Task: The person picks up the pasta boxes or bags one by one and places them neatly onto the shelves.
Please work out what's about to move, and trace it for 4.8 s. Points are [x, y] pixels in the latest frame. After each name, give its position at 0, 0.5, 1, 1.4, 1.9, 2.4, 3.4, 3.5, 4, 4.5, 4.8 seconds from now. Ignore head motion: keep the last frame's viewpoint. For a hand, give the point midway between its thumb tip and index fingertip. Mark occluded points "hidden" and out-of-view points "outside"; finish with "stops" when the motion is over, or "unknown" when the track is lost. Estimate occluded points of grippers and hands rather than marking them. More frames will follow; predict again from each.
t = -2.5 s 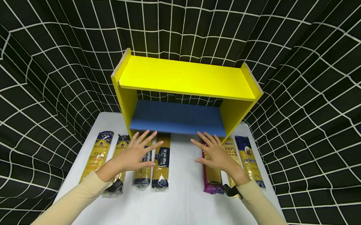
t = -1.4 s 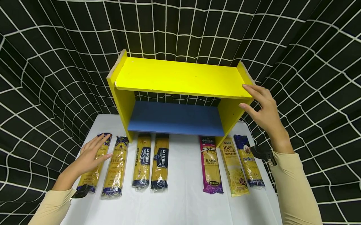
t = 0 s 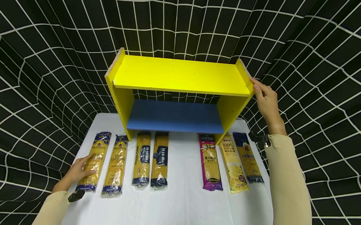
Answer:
yellow spaghetti bag with blue ends: [95, 160] [95, 159] [96, 159] [96, 159] [95, 157] [94, 147] [87, 114] [85, 110] [76, 84] [86, 66] [101, 61]
left hand: [97, 163] [99, 161] [100, 161] [99, 161] [98, 159] [97, 147] [88, 113] [86, 108] [76, 82] [86, 62] [103, 57]

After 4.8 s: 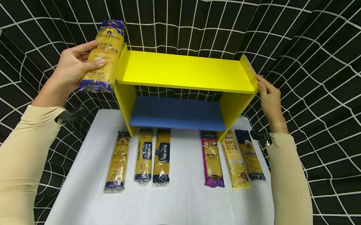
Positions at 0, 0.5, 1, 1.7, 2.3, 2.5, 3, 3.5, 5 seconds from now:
yellow spaghetti bag with blue ends: [104, 56] [122, 56] [128, 63] [132, 70] [134, 73] [134, 73] [132, 74] [133, 74] [131, 70]
left hand: [105, 52] [125, 51] [131, 57] [135, 63] [136, 67] [136, 68] [125, 68] [129, 87] [125, 81]

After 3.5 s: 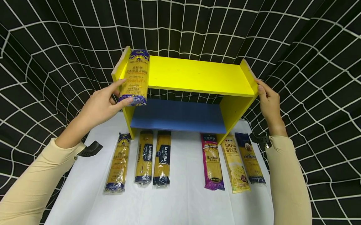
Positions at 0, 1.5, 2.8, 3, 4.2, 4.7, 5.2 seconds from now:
left hand: [132, 89] [129, 84] [119, 115] [120, 128] [125, 157] [127, 156] [122, 154]

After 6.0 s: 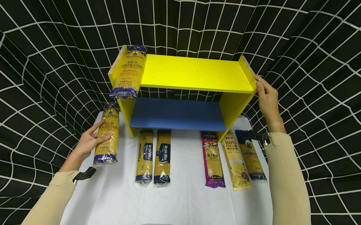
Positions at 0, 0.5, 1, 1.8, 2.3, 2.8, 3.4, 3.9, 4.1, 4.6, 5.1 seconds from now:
yellow spaghetti bag with blue ends: [108, 134] [96, 110] [86, 88] [112, 60] [143, 54] [160, 63] [167, 72] [168, 73] stops
left hand: [110, 128] [96, 103] [86, 79] [114, 48] [147, 42] [164, 51] [172, 61] [173, 64] [174, 65] [172, 67] [171, 66]

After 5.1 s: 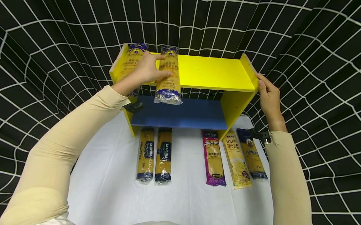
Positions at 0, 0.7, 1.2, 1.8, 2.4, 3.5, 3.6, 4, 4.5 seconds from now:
left hand: [172, 64] [176, 82] [174, 91] [174, 88] [173, 86] [158, 141] [155, 146] [152, 152] [152, 151]

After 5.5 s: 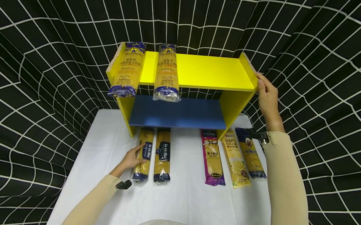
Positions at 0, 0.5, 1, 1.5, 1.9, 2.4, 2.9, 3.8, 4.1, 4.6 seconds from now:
La Sicilia spaghetti bag with navy label: [143, 156] [132, 164] [113, 169] [99, 146] [90, 118] [84, 82] [106, 61] [176, 54] [193, 59] [201, 66]
left hand: [149, 152] [138, 162] [116, 166] [101, 143] [89, 114] [83, 74] [106, 49] [181, 42] [199, 46] [207, 55]

